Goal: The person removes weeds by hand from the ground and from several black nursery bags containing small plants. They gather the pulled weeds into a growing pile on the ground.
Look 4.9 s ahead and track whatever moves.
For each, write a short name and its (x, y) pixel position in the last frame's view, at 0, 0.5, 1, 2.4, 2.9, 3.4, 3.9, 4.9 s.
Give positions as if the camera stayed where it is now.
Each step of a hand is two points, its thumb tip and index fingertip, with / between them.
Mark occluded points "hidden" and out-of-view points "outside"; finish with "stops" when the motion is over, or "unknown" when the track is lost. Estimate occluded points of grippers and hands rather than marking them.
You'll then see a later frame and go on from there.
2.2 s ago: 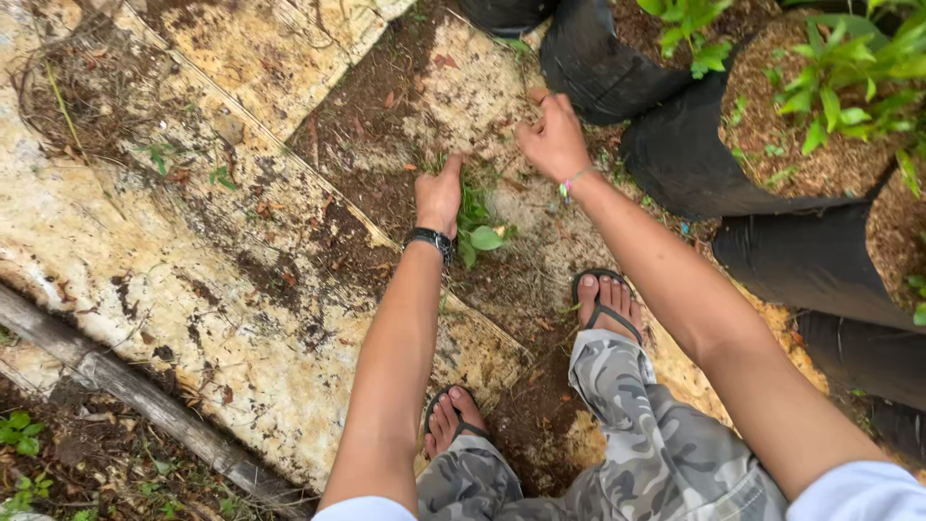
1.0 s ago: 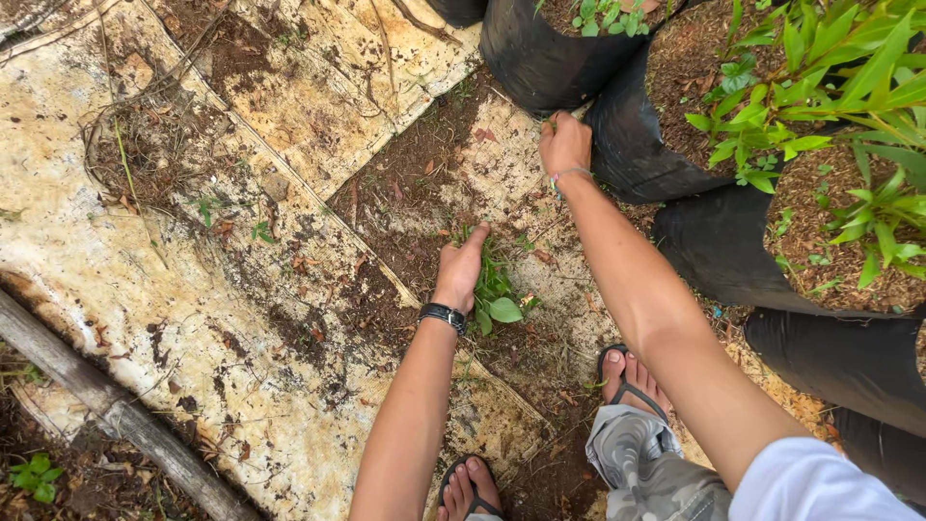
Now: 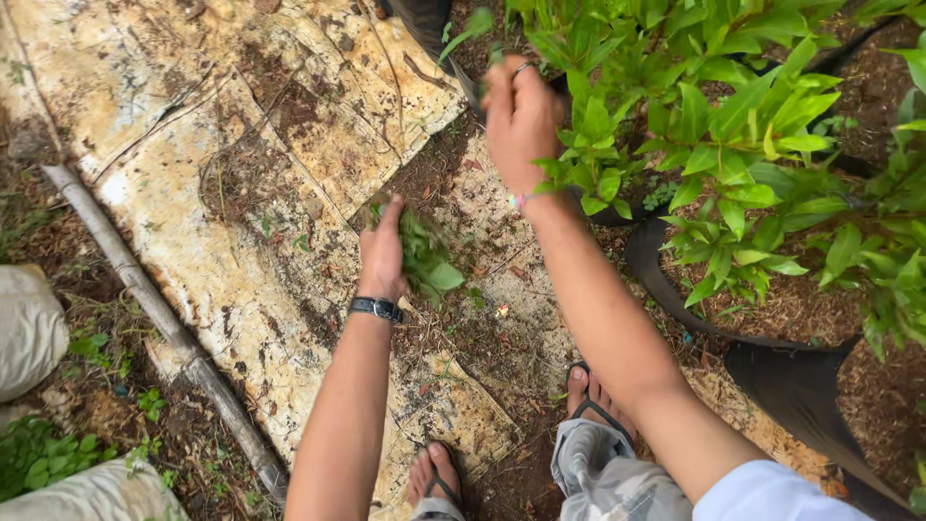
bunch of leafy green weeds: (422, 253) (399, 193) (438, 175) (459, 201) (447, 174) (468, 195) (464, 184) (460, 180)
left hand: (394, 201)/(399, 208) (381, 121)/(397, 133) (412, 120)/(427, 137) (435, 142)/(459, 150) (445, 118)/(473, 125) (449, 137)/(465, 145) (461, 118)/(482, 123) (428, 116)/(459, 120)
right hand: (494, 77)/(491, 81) (396, 180)/(390, 164) (490, 43)/(487, 20) (551, 57)/(567, 56) (443, 165)/(440, 147) (586, 62)/(596, 63) (457, 155)/(456, 147) (482, 42)/(478, 31)

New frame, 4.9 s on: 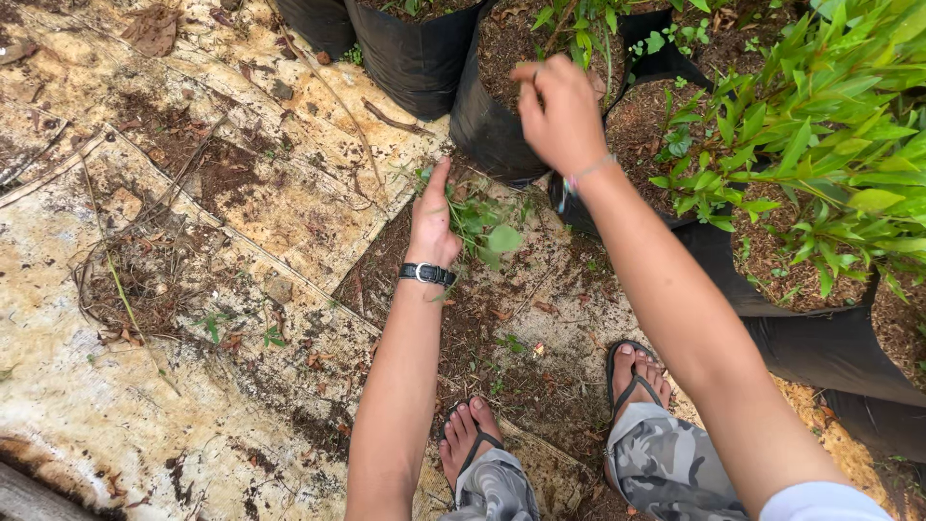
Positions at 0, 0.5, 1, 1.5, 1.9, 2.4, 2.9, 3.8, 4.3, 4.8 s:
bunch of leafy green weeds: (475, 224) (483, 234) (526, 254) (573, 278) (592, 292) (575, 280) (596, 287) (561, 281) stops
left hand: (444, 161)/(453, 164) (455, 167)/(468, 175) (512, 187)/(516, 191) (576, 212)/(581, 218) (607, 219)/(610, 227) (581, 218)/(572, 223) (598, 211)/(601, 220) (565, 220)/(548, 221) (563, 221)/(550, 225) (554, 217)/(552, 222)
right hand: (522, 84)/(514, 74) (516, 96)/(521, 93) (634, 237)/(631, 234) (693, 218)/(697, 215) (619, 252)/(621, 248) (666, 215)/(675, 208) (606, 266)/(604, 257) (707, 146)/(730, 126) (721, 136)/(734, 116) unknown

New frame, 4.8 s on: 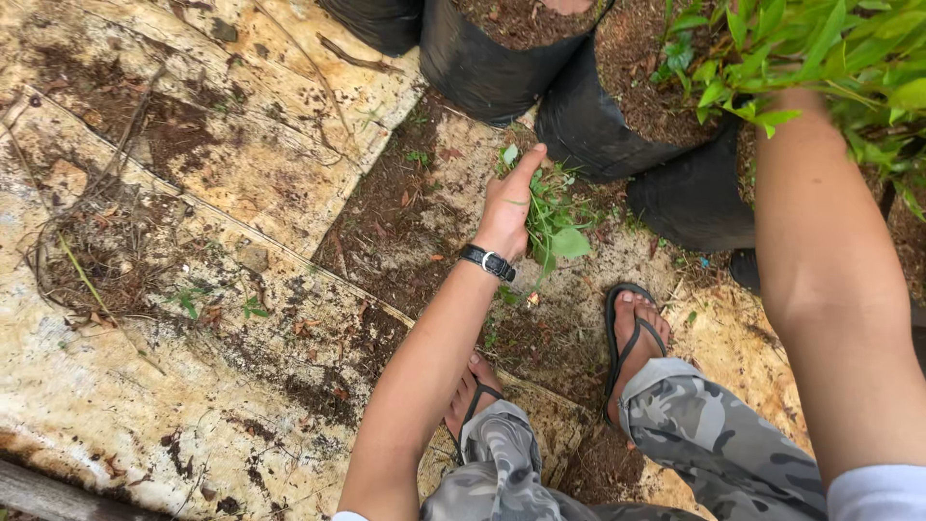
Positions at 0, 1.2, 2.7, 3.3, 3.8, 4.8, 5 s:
bunch of leafy green weeds: (550, 220) (538, 213) (535, 217) (529, 220) (527, 220) (577, 210) (581, 210)
left hand: (541, 151)/(540, 157) (524, 144)/(528, 158) (523, 147)/(523, 160) (516, 151)/(508, 168) (511, 151)/(509, 165) (564, 135)/(569, 151) (566, 137)/(573, 143)

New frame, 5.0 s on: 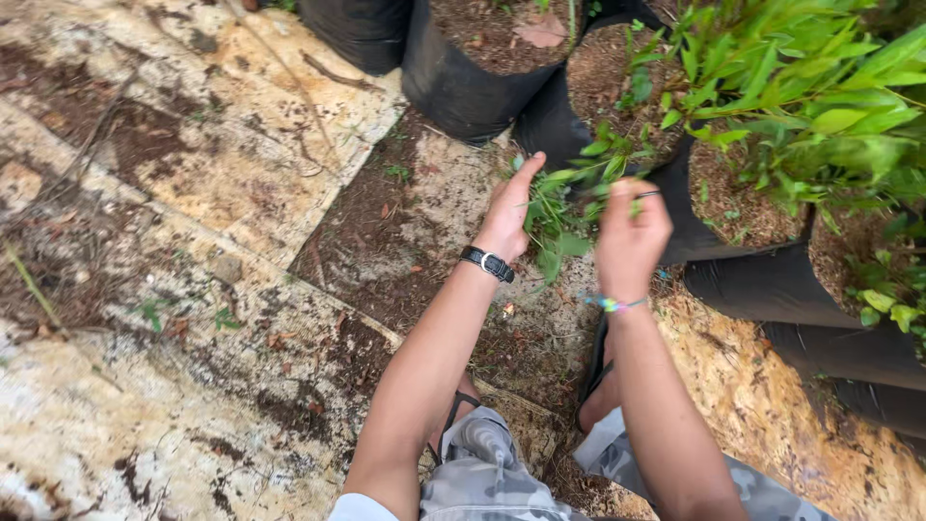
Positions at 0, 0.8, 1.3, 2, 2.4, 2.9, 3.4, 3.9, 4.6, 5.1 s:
bunch of leafy green weeds: (551, 224) (349, 226) (158, 356) (195, 362) stops
left hand: (538, 157)/(543, 164) (337, 194)/(346, 190) (196, 317)/(116, 344) (297, 354)/(272, 349) (374, 326)/(353, 295) (366, 292)/(386, 272) (389, 257)/(383, 247) (403, 190)/(395, 174) (393, 185)/(395, 167) (330, 136)/(330, 118)
right hand: (623, 183)/(619, 186) (346, 245)/(345, 209) (426, 192)/(431, 192) (408, 241)/(409, 232) (438, 259)/(437, 250) (495, 329)/(483, 311) (503, 310)/(497, 306) (477, 208)/(467, 190) (441, 171)/(435, 159) (410, 140)/(406, 138)

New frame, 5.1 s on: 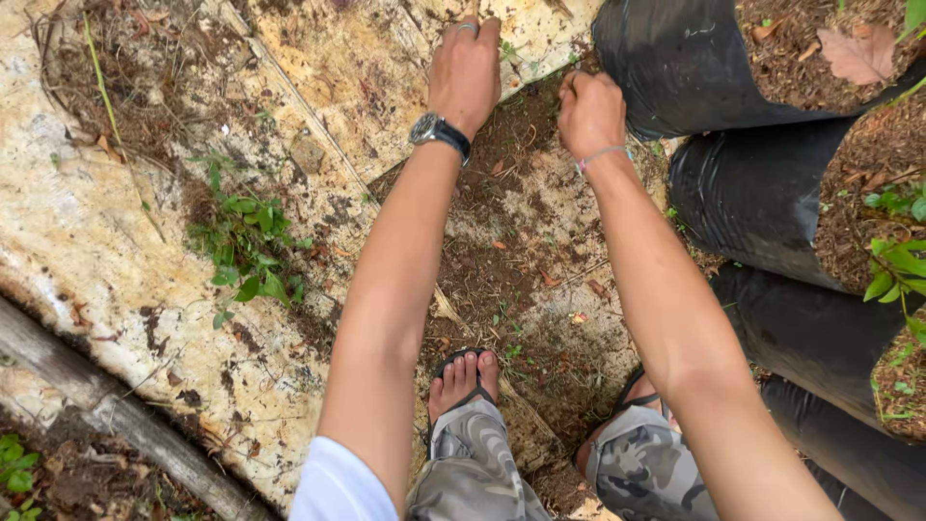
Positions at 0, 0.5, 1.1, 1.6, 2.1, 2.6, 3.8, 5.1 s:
small handful of green weed leaves: hidden hidden hidden hidden hidden hidden outside (690, 31)
left hand: (483, 48)/(494, 25) (491, 66)/(496, 63) (236, 253)/(215, 256) (232, 249)/(190, 222) (356, 182)/(316, 128) (317, 130)/(267, 48) outside outside
right hand: (568, 91)/(564, 85) (579, 92)/(581, 85) (429, 150)/(427, 141) (415, 239)/(409, 210) (724, 82)/(761, 30) outside outside (668, 32)/(683, 28)

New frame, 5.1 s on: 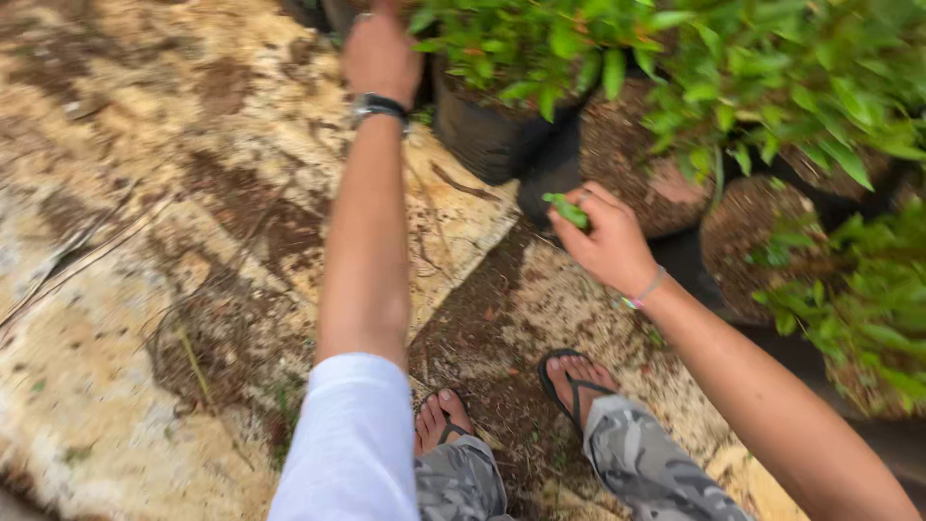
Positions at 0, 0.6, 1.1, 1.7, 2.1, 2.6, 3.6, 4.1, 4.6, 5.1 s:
small broad-leaved weed sprig: hidden (365, 70) (574, 189) (610, 199) (613, 195) (576, 171) (574, 162) (578, 159) (566, 156) (435, 179)
small handful of green weed leaves: (567, 211) (607, 196) (743, 170) hidden hidden hidden hidden hidden hidden (733, 203)
left hand: (394, 19)/(385, 13) (384, 54)/(378, 76) (581, 190)/(576, 169) (589, 195)/(601, 183) (587, 193)/(603, 176) (586, 171)/(574, 156) (589, 160)/(569, 154) (592, 160)/(574, 154) (581, 155)/(561, 151) (468, 183)/(443, 171)
right hand: (554, 216)/(563, 210) (605, 204)/(600, 191) (721, 168)/(750, 155) (763, 140)/(766, 145) (713, 139)/(715, 126) (679, 132)/(678, 128) unknown

